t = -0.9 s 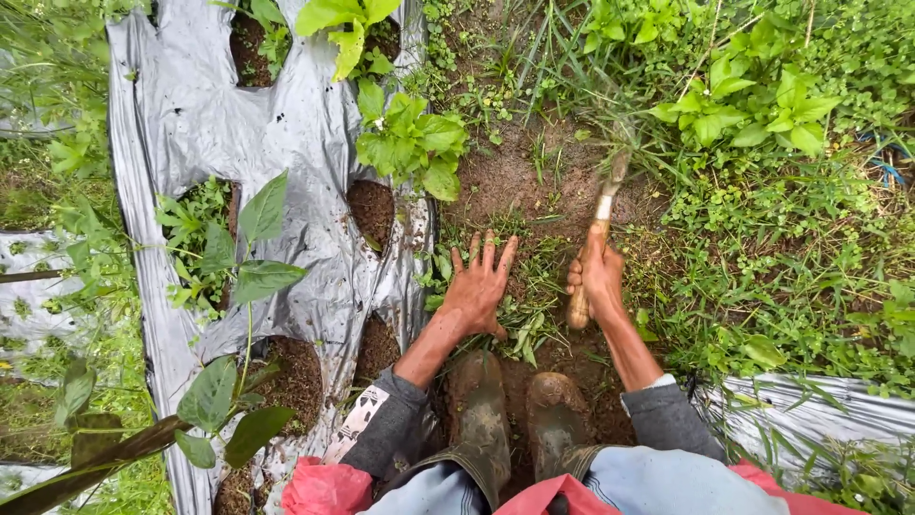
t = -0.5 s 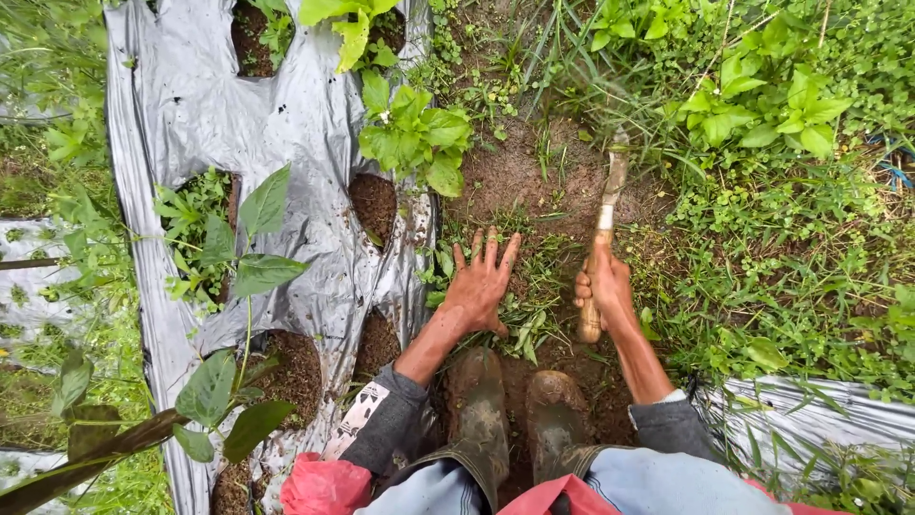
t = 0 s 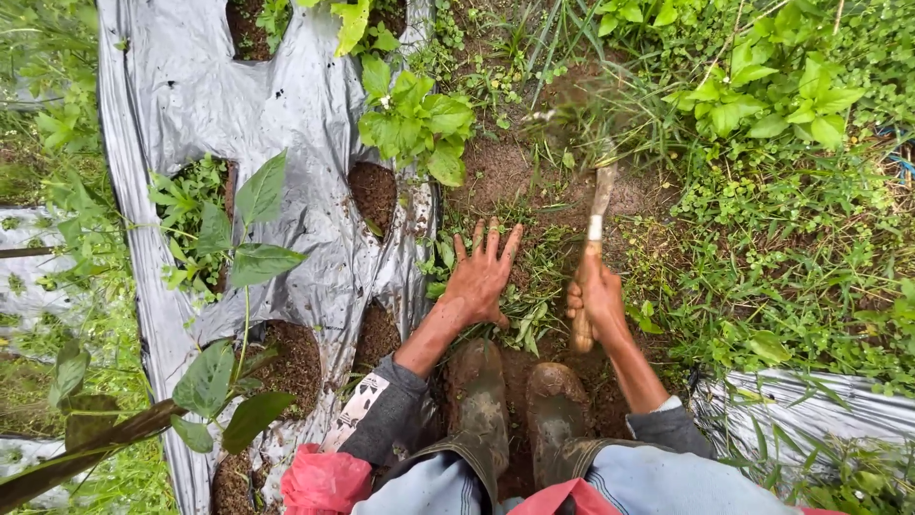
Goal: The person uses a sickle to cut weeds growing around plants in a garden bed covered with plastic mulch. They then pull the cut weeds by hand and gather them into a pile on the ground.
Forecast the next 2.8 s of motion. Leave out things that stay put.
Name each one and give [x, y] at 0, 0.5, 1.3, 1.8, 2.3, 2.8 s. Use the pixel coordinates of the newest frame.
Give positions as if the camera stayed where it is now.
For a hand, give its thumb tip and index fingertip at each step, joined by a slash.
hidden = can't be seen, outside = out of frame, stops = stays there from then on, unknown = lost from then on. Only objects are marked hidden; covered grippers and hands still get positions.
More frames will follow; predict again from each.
sickle with wooden handle: [599, 209] [617, 201] [560, 264] [669, 245] [669, 257] [653, 259]
clump of grassy weeds: [598, 117] [591, 147] [519, 229] [529, 237] stops
left hand: [504, 329]/[517, 229] [504, 329]/[519, 230] [504, 280]/[520, 203] [499, 284]/[534, 208] [503, 290]/[531, 212] [516, 294]/[530, 207]
right hand: [593, 252]/[574, 276] [605, 243]/[588, 267] [564, 314]/[574, 334] [632, 284]/[614, 295] [637, 298]/[616, 310] [619, 299]/[602, 316]

